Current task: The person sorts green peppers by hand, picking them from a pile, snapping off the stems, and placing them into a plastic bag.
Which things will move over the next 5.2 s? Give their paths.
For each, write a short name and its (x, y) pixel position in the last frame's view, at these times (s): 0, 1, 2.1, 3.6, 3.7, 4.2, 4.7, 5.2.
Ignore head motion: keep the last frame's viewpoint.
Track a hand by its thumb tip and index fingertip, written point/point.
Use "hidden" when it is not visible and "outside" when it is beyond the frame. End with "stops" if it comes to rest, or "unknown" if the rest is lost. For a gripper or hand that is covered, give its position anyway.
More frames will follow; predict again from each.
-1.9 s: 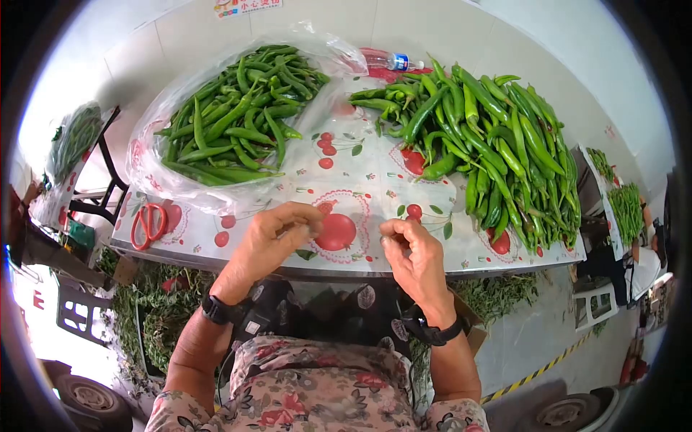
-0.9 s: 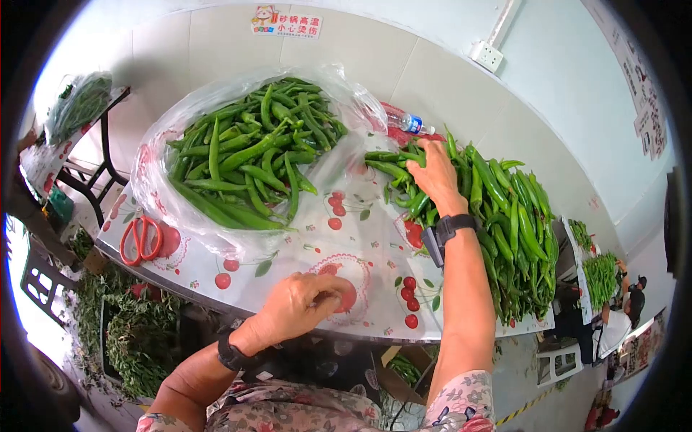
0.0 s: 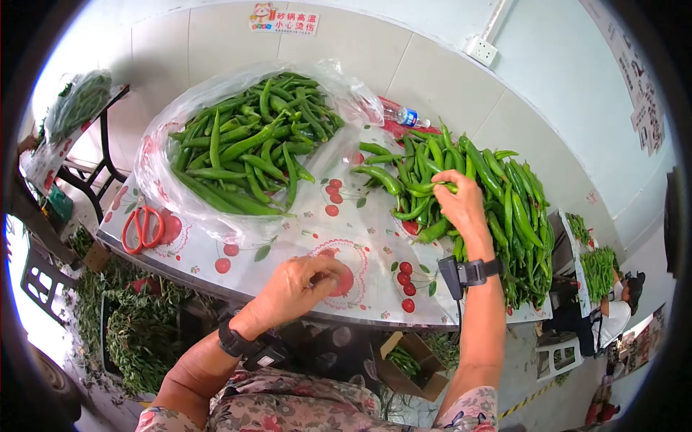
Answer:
long light green pepper: (426, 188) (240, 178) stops
thick green pepper: (379, 176) (375, 172) (329, 250) (336, 256) (334, 256) (336, 258) (347, 278) (347, 283)
dark green pepper: hidden hidden (424, 193) (406, 194) (404, 193) (397, 209) (369, 272) (368, 282)
left hand: (334, 280)/(341, 274) (333, 280)/(339, 275) (326, 274)/(324, 239) (320, 272)/(326, 240) (318, 272)/(324, 240) (318, 273)/(328, 243) (327, 285)/(341, 255) (333, 289)/(340, 269)
right hand: (440, 188)/(435, 180) (383, 178)/(388, 162) (350, 240)/(345, 219) (415, 219)/(421, 211) (413, 218)/(421, 210) (421, 212)/(421, 203) (389, 254)/(383, 232) (418, 215)/(418, 206)

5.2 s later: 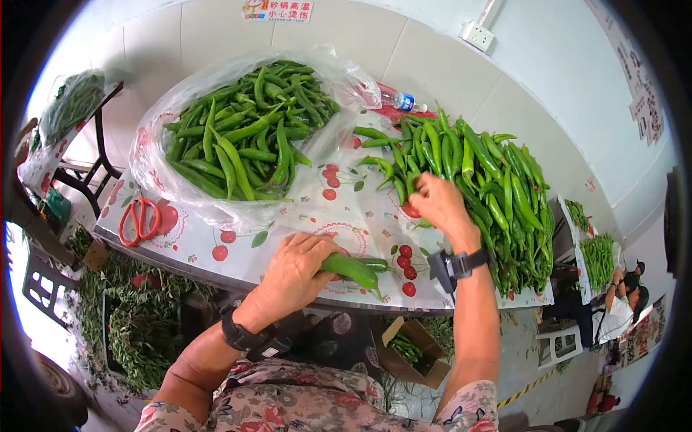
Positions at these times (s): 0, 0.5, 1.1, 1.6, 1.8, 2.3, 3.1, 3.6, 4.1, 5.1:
thick green pepper: (346, 267) (345, 266) (346, 268) (342, 258) (342, 258) (342, 257) (342, 256) (341, 233) hidden hidden
dark green pepper: (368, 264) (370, 262) (368, 258) (364, 247) (364, 247) (368, 247) (377, 250) (366, 232) hidden hidden
handful of green peppers: hidden hidden (393, 174) (422, 191) (430, 191) (439, 193) (451, 199) (442, 260) (440, 249) hidden
left hand: (332, 274)/(338, 252) (329, 276)/(341, 250) (332, 275)/(341, 253) (324, 268)/(331, 243) (325, 268)/(331, 243) (326, 264)/(332, 242) (329, 268)/(334, 245) (316, 241)/(326, 213) (338, 254)/(345, 196) (244, 108)/(267, 102)
right hand: (417, 197)/(417, 189) (405, 188)/(400, 162) (403, 195)/(400, 178) (416, 181)/(416, 169) (429, 179)/(425, 170) (444, 181)/(434, 172) (445, 207)/(444, 186) (433, 272)/(432, 242) (428, 264)/(438, 233) (414, 270)/(420, 251)

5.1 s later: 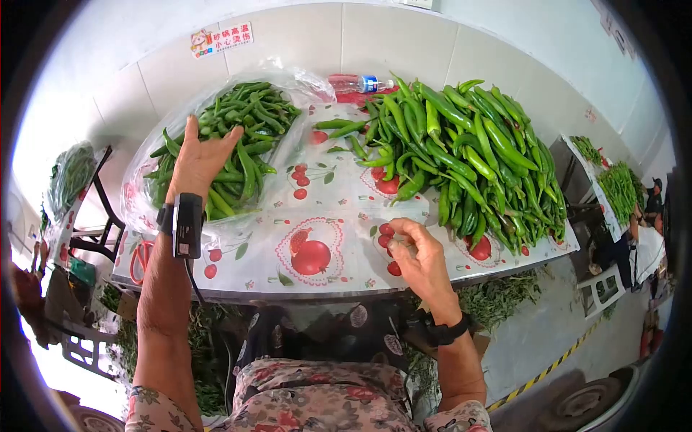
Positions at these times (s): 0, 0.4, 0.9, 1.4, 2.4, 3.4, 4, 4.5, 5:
straight green pepper: (347, 130) (347, 130) (347, 130) (348, 125) (344, 181) hidden hidden hidden hidden
short green pepper: (333, 124) (333, 124) (333, 124) (339, 123) (331, 183) hidden hidden hidden hidden
curled light green pepper: (382, 160) (382, 160) (382, 160) (382, 160) (382, 160) (392, 166) (368, 169) (289, 113) hidden
left hand: (202, 141)/(218, 129) (297, 155)/(313, 153) (351, 158)/(352, 146) (347, 134)/(341, 114) (334, 193)/(324, 180) (383, 178)/(400, 150) (367, 183)/(367, 164) (284, 126)/(287, 100) (349, 172)/(358, 160)
right hand: (390, 247)/(393, 225) (385, 252)/(388, 235) stops

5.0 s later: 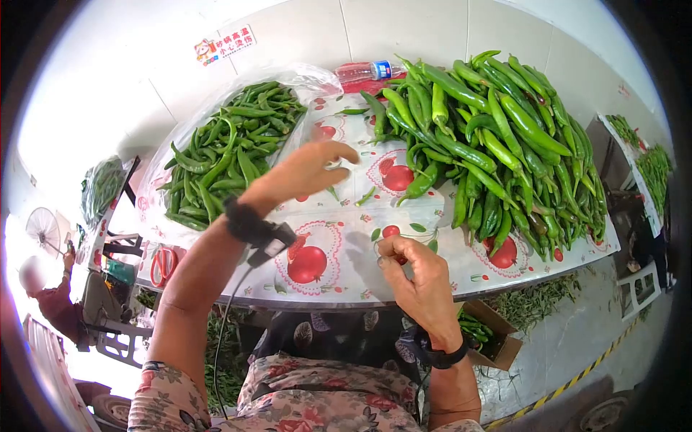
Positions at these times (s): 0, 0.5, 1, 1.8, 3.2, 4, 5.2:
plump green pepper: (422, 181) (424, 177) (400, 184) (371, 196) (340, 228) hidden (199, 169)
slender curved green pepper: hidden hidden (474, 251) (460, 256) (364, 232) (181, 163) (181, 163)
left hand: (343, 171)/(354, 156) (410, 192)/(420, 168) (369, 191)/(384, 171) (346, 208)/(356, 194) (344, 278)/(357, 249) (187, 169)/(214, 159) (312, 269)/(303, 235)
right hand: (387, 263)/(386, 246) (388, 263)/(389, 247) (391, 261)/(391, 250) (470, 267)/(468, 247) (353, 242)/(357, 228) (364, 261)/(364, 258) (361, 241)/(362, 233)

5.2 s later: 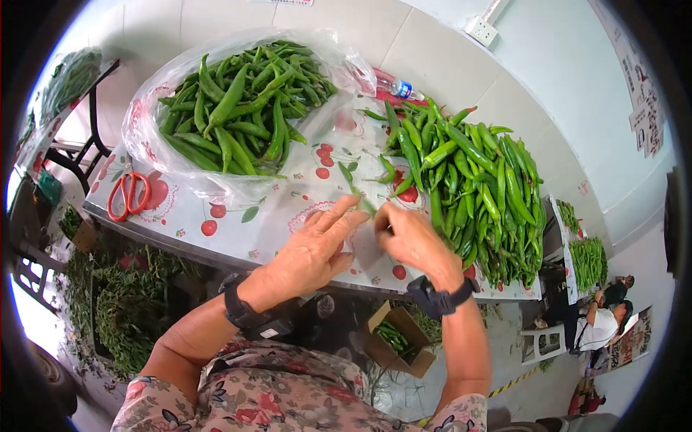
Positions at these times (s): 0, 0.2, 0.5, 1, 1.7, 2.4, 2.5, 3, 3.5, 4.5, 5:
small thin light green pepper: (369, 207) (354, 247) (357, 229) (342, 205) (311, 211) (292, 198) (293, 200) (293, 204) (294, 204) (284, 202) (285, 203)
long hooked green pepper: (437, 208) (437, 208) (436, 202) (429, 209) (412, 203) (321, 207) (321, 210) (322, 211) (325, 211) (312, 201) (314, 203)
small curved green pepper: (388, 168) (388, 168) (388, 168) (388, 168) (388, 168) (388, 168) (388, 168) (391, 181) (341, 203) (331, 203) (331, 206)
long tapered dark green pepper: (411, 154) (411, 154) (411, 154) (411, 154) (411, 154) (411, 154) (411, 154) (411, 154) (411, 154) (406, 156) (385, 184)
left hand: (347, 248)/(364, 216) (342, 256)/(359, 232) (336, 238)/(343, 220) (333, 229)/(337, 215) (336, 232)/(334, 231) (321, 208)/(329, 218) (324, 211)/(328, 221) (326, 218)/(332, 219) (333, 225)/(330, 213) (329, 216)/(328, 199) (331, 223)/(330, 201)
right hand: (384, 234)/(385, 227) (369, 266)/(366, 258) (436, 219)/(441, 206) (445, 223)/(449, 202) (450, 219)/(442, 213) (375, 211)/(370, 197) (388, 188)/(384, 175) (391, 187)/(387, 179) (339, 211)/(335, 203) (417, 192)/(417, 186) (443, 195)/(440, 190)

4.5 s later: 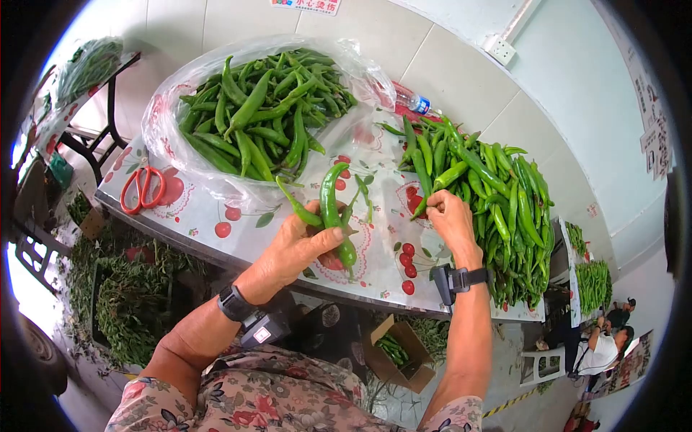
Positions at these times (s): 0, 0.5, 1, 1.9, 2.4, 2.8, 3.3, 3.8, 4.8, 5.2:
small thin light green pepper: (302, 211) (302, 212) (301, 206) (253, 112) hidden hidden hidden hidden hidden hidden
long hooked green pepper: (330, 212) (332, 214) (330, 215) (289, 138) hidden hidden hidden hidden hidden hidden
long tapered dark green pepper: (422, 173) (400, 199) (372, 234) (327, 140) hidden hidden hidden hidden hidden hidden
left hand: (345, 228)/(344, 211) (347, 235)/(346, 213) (335, 216)/(347, 225) (279, 111)/(307, 124) (209, 90)/(208, 100) (190, 86)/(173, 72) (193, 97)/(199, 75) (363, 263)/(375, 259) (365, 272)/(374, 265) (377, 287)/(401, 268)
right hand: (430, 209)/(431, 203) (457, 214)/(454, 208) (403, 259)/(403, 249) (393, 284)/(392, 276) (390, 284)/(390, 277) (388, 286)/(387, 277) (386, 286)/(386, 276) (414, 269)/(411, 261) (495, 223)/(514, 207) (483, 215)/(495, 199)

